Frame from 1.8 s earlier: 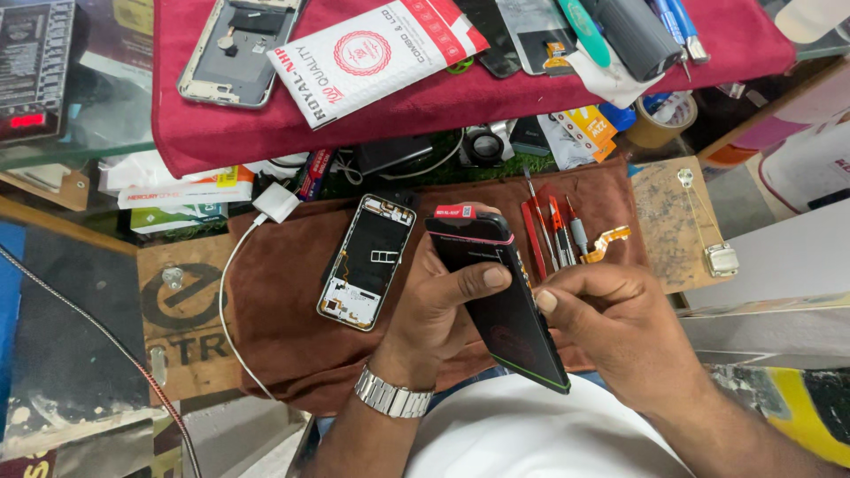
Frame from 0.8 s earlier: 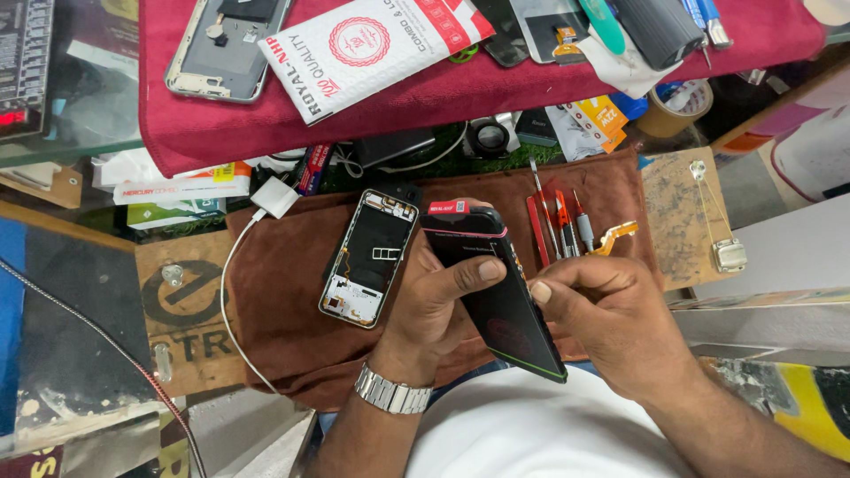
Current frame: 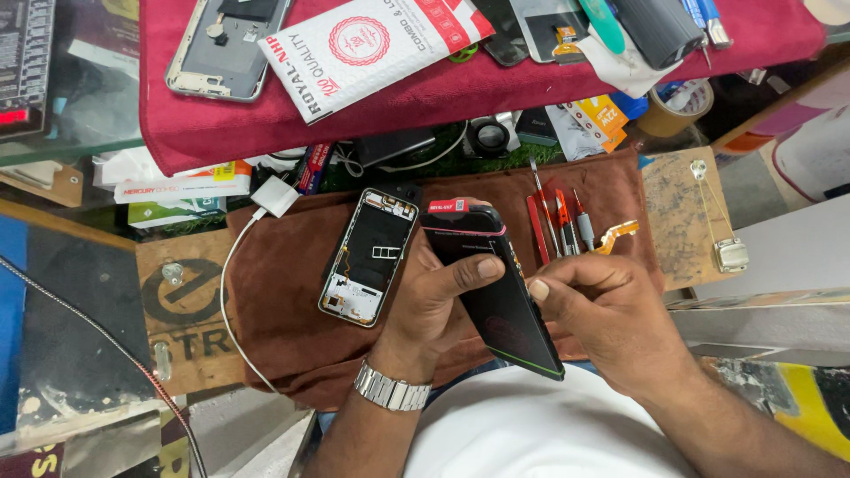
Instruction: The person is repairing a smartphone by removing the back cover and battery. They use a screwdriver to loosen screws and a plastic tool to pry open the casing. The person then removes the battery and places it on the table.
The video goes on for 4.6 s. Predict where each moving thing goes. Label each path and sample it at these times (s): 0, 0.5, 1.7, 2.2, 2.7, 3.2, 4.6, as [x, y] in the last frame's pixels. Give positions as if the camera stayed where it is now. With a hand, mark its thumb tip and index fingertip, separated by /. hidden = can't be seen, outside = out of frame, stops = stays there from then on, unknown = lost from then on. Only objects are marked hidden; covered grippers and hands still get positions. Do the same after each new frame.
black smartphone with exposed battery: [494, 292] [495, 293] [501, 294] [478, 324] [441, 320] [443, 310] [483, 340]
left hand: [496, 265]/[491, 221] [497, 265]/[495, 224] [508, 264]/[506, 225] [438, 296]/[470, 184] [368, 264]/[460, 211] [361, 234]/[468, 193] [468, 264]/[553, 197]
right hand: [540, 287]/[527, 298] [542, 287]/[529, 298] [550, 287]/[531, 296] [521, 354]/[499, 329] [475, 421]/[449, 325] [477, 407]/[453, 318] [534, 298]/[532, 231]

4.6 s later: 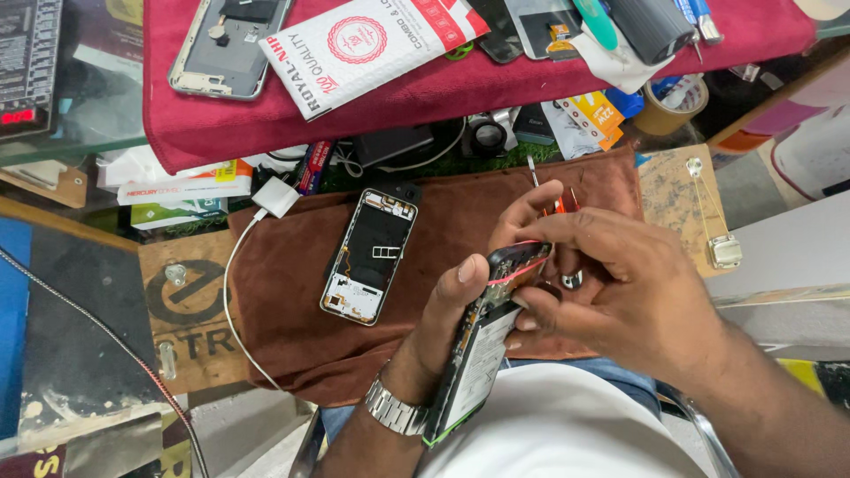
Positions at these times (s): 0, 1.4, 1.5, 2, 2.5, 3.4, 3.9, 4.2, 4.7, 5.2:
black smartphone with exposed battery: [483, 339] [503, 275] [499, 276] [499, 293] stops
left hand: [468, 261]/[553, 198] [497, 235]/[481, 171] [494, 238]/[485, 171] [490, 245]/[489, 182] [494, 250]/[495, 188] stops
right hand: [534, 298]/[532, 232] [526, 295]/[520, 267] [519, 300]/[516, 272] [538, 286]/[519, 294] stops

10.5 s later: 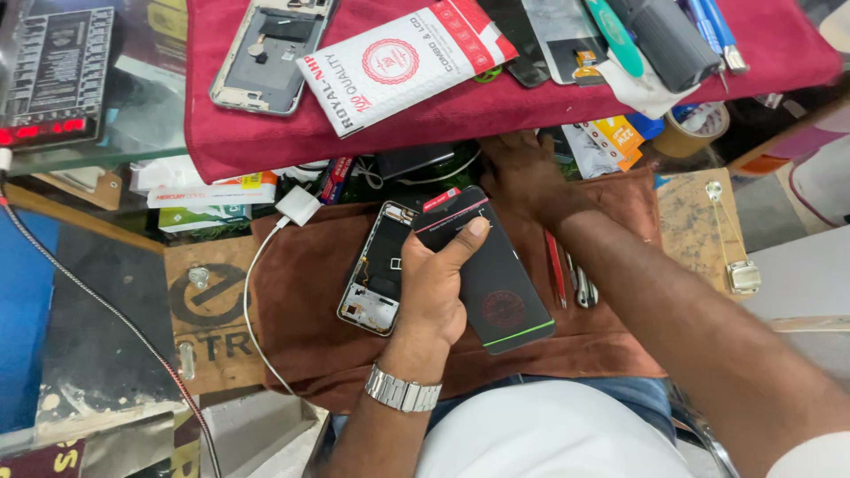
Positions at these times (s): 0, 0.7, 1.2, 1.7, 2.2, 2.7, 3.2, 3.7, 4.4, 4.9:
black smartphone with exposed battery: [487, 272] [484, 264] [475, 262] [491, 266] [526, 262] [541, 254] [566, 258] [592, 279] [629, 260] [621, 264]
braided charging cable with white plug: [133, 325] [133, 325] [133, 325] [133, 325] outside outside [533, 349] [566, 340] [551, 337] [546, 337]
left hand: [483, 223]/[474, 210] [480, 219]/[471, 208] [471, 216]/[461, 207] [431, 199]/[406, 185] [2, 122]/outside outside [551, 368]/[541, 327] [578, 351]/[582, 341] [568, 347]/[569, 335] [562, 344]/[562, 333]
right hand: [489, 180]/[479, 133] [463, 154]/[464, 119] [515, 280]/[496, 266] [513, 303]/[500, 283] [534, 298]/[524, 283] [536, 288]/[528, 265] [586, 276]/[562, 271] [609, 297]/[584, 293] [615, 303]/[610, 270] [608, 304]/[605, 272]

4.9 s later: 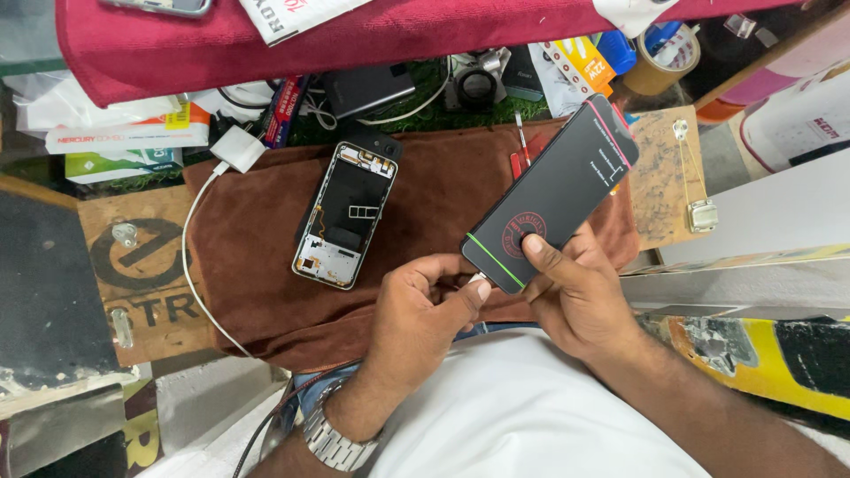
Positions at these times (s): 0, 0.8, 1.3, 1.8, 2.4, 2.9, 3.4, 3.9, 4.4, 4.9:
black smartphone with exposed battery: [551, 195] [546, 200] [540, 203] [537, 206] [432, 247] [466, 297] [469, 298] [467, 290] [475, 295] [446, 213]
braided charging cable with white plug: [477, 279] [459, 293] hidden hidden [411, 371] [419, 417] [413, 417] [413, 412] [420, 414] [429, 308]
left hand: [486, 284]/[489, 273] [485, 284]/[483, 265] [483, 282]/[482, 266] [475, 284]/[470, 252] [368, 222]/[479, 215] [390, 278]/[517, 287] [396, 275]/[518, 310] [393, 259]/[516, 290] [415, 266]/[520, 295] [428, 238]/[433, 195]
right hand: [535, 238]/[535, 206] [516, 251]/[521, 222] [512, 251]/[519, 222] [509, 254]/[515, 225] [511, 272]/[509, 216] [516, 253]/[487, 229] [521, 259]/[494, 230] [530, 245]/[498, 229] [515, 255]/[499, 239] [475, 265]/[462, 227]

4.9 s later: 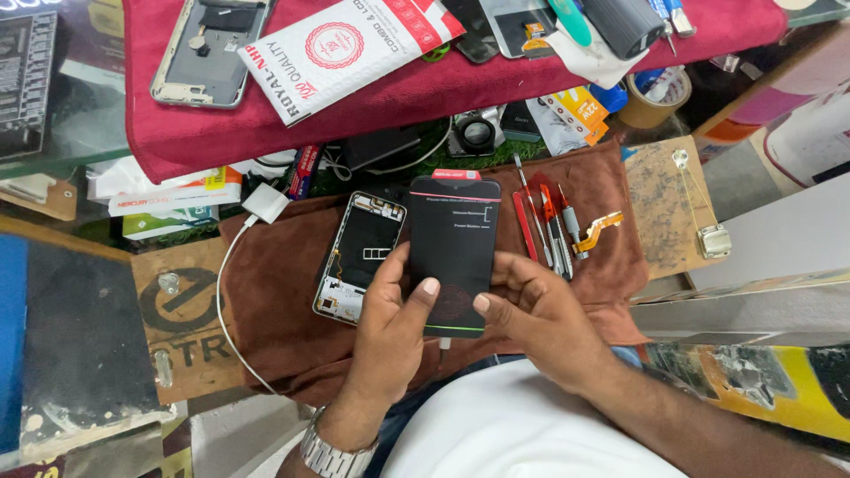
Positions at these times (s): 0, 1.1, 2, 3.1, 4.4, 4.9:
black smartphone with exposed battery: [452, 256] [460, 269] [460, 269] [460, 265] [466, 317] [465, 259]
braided charging cable with white plug: [445, 344] [466, 353] [465, 356] [465, 356] [408, 417] [444, 351]
left hand: [435, 281]/[439, 241] [446, 288]/[435, 249] [429, 279]/[437, 246] [426, 273]/[440, 239] [420, 294]/[494, 324] [442, 277]/[440, 234]
right hand: [481, 303]/[468, 268] [474, 317]/[477, 257] [478, 314]/[478, 257] [475, 306]/[477, 251] [502, 285]/[491, 258] [496, 272]/[472, 259]

